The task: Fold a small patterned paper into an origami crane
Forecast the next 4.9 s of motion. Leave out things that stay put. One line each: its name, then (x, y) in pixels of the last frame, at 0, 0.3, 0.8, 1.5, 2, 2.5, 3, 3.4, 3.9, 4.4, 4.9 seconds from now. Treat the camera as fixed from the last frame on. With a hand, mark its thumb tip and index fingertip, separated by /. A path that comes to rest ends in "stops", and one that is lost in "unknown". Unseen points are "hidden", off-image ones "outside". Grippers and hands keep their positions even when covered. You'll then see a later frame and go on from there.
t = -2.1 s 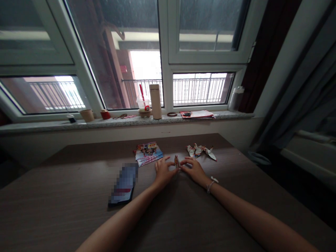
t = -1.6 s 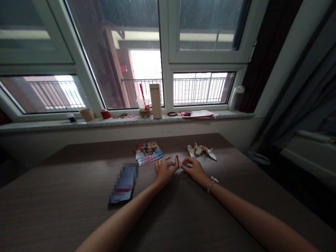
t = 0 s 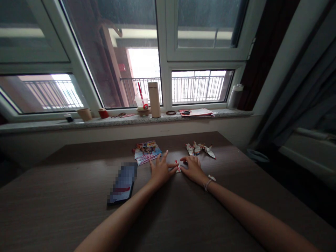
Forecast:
left hand: (178, 169)/(178, 165) (178, 168)/(177, 163) (177, 169)/(175, 158) (176, 168)/(177, 162) (177, 169)/(177, 161) (176, 169)/(174, 163) (177, 170)/(176, 165) (177, 170)/(175, 166) (177, 171)/(176, 169) (176, 172)/(176, 170) (176, 174)/(177, 173)
right hand: (181, 167)/(181, 161) (181, 167)/(181, 161) (181, 167)/(181, 161) (180, 167)/(180, 163) (180, 168)/(179, 166) (180, 168)/(177, 162) (181, 168)/(179, 164) (181, 168)/(181, 165) (181, 168)/(181, 165) (183, 168)/(181, 169) (183, 170)/(181, 172)

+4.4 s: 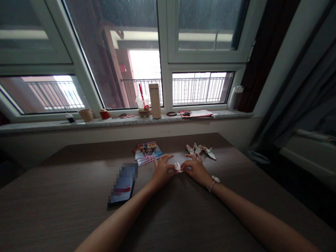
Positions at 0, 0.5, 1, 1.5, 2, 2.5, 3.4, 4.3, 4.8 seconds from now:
small patterned origami paper: (178, 167) (178, 170) (178, 169) (178, 168) (178, 167) (178, 167) (177, 166) (180, 161) (179, 165)
left hand: (176, 173)/(176, 172) (176, 175)/(177, 174) (177, 173)/(173, 167) (177, 170)/(176, 170) (176, 168)/(176, 169) (176, 168)/(175, 167) (175, 167)/(175, 167) (171, 163)/(170, 162) (172, 166)/(172, 166)
right hand: (183, 169)/(181, 170) (183, 171)/(181, 174) (180, 171)/(181, 166) (181, 169)/(180, 163) (180, 168)/(181, 168) (180, 167)/(181, 168) (179, 166)/(180, 166) (183, 165)/(183, 165) (182, 166)/(180, 168)

